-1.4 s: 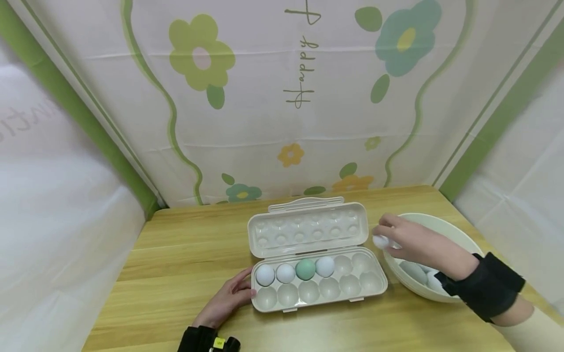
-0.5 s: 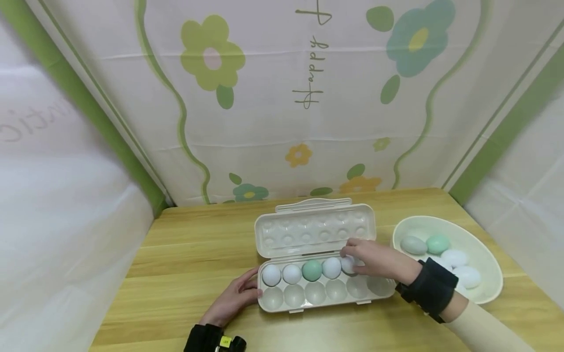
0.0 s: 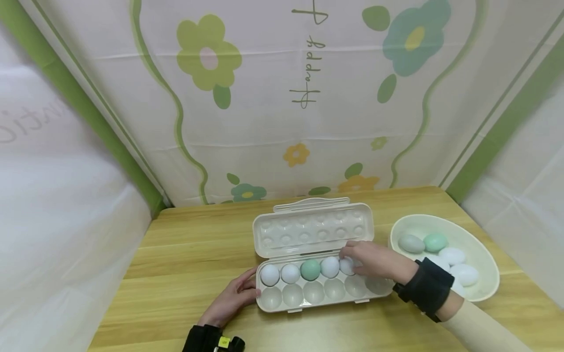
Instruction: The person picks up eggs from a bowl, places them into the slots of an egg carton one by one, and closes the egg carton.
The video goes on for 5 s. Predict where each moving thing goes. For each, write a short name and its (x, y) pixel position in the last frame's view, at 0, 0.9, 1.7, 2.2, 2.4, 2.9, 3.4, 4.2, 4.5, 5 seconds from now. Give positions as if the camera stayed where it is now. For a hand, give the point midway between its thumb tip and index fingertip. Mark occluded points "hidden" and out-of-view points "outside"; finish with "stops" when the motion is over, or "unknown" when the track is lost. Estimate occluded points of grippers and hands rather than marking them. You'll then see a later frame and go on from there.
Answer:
gray-green egg: (411, 243) (411, 243) (409, 241) (406, 242) (405, 239) (385, 241) (364, 260) stops
right hand: (349, 268) (402, 242) (416, 244) (409, 244) (407, 243) (386, 246) (366, 261) (365, 267) (371, 259) (406, 257)

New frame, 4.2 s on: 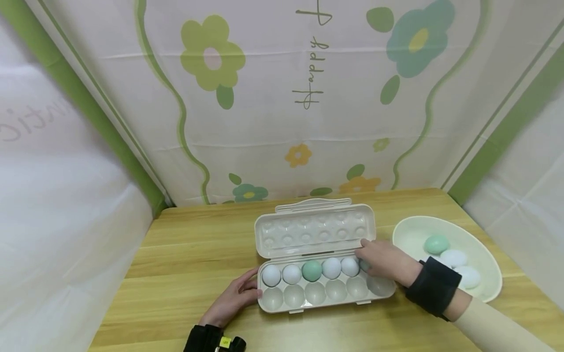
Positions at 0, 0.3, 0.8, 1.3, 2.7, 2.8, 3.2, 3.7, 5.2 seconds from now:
gray-green egg: (422, 275) (422, 275) (422, 275) (422, 274) (395, 262) (390, 267) (377, 284) (375, 286) (380, 285)
right hand: (367, 269) (373, 260) (408, 259) (422, 274) (397, 268) (392, 273) (380, 285) (380, 287) (435, 267)

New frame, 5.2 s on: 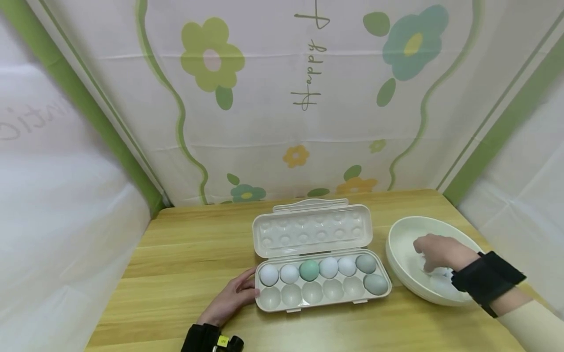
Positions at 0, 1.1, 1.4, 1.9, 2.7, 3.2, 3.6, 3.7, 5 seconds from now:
white egg: (434, 266) (420, 250) (412, 248) (369, 262) (351, 281) stops
right hand: (429, 266) (418, 256) (412, 253) (371, 266) (348, 286) (352, 290) (355, 288) (358, 285) (437, 280)

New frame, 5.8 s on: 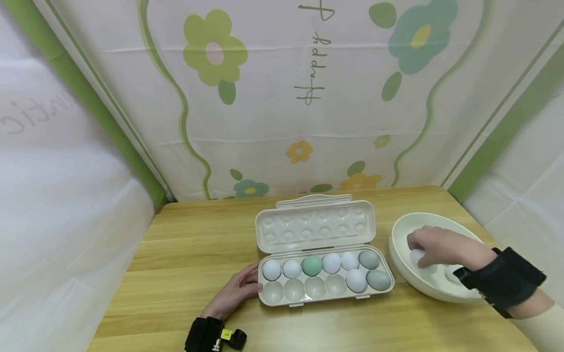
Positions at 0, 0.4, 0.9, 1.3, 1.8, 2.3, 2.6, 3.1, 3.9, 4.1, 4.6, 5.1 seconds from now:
white egg: (420, 257) (401, 260) (356, 277) (335, 282) stops
mint green egg: (436, 240) (436, 240) (436, 240) (436, 240) (436, 240) (436, 240) (436, 240) (432, 240) (428, 240) (419, 238) (402, 240) (358, 258)
right hand: (425, 260) (402, 265) (356, 281) (336, 285) (335, 285) (357, 271) (389, 255) (419, 251) (424, 241) (418, 243) (400, 244) (355, 265)

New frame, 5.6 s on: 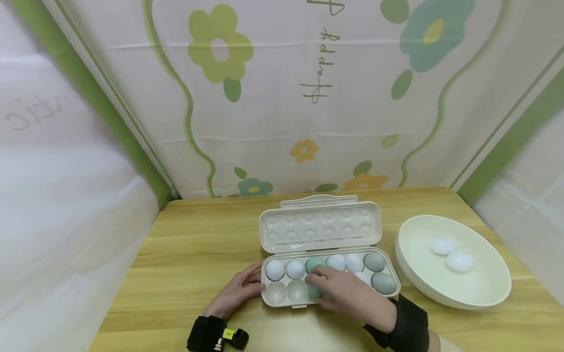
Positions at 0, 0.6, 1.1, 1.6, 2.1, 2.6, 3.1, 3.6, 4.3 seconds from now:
white egg: (443, 246) (443, 246) (443, 246) (443, 246) (442, 246) (441, 246) (440, 246) (434, 242) (413, 235)
right hand: (312, 294) (315, 298) (320, 291) (359, 264) (409, 239) (430, 246) (440, 248) (435, 244) (416, 238)

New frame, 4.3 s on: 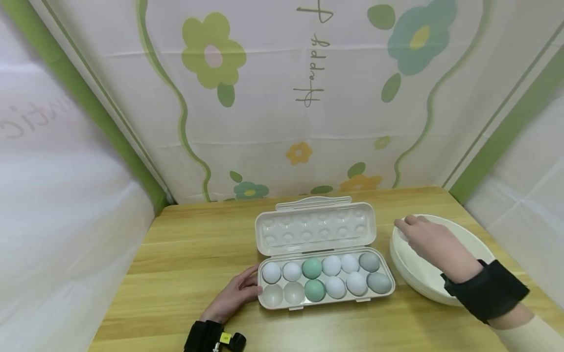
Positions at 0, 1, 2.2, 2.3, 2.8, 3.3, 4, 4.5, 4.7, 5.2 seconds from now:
white egg: (404, 234) (308, 269) (291, 293) stops
white egg: (440, 252) (440, 252) (440, 252) (440, 252) (440, 252) (440, 252) (440, 252) (440, 252) (436, 250) (416, 241)
right hand: (409, 237) (314, 265) (287, 290) (287, 290) (315, 276) (370, 250) (427, 252) (444, 256) (440, 255) (420, 246)

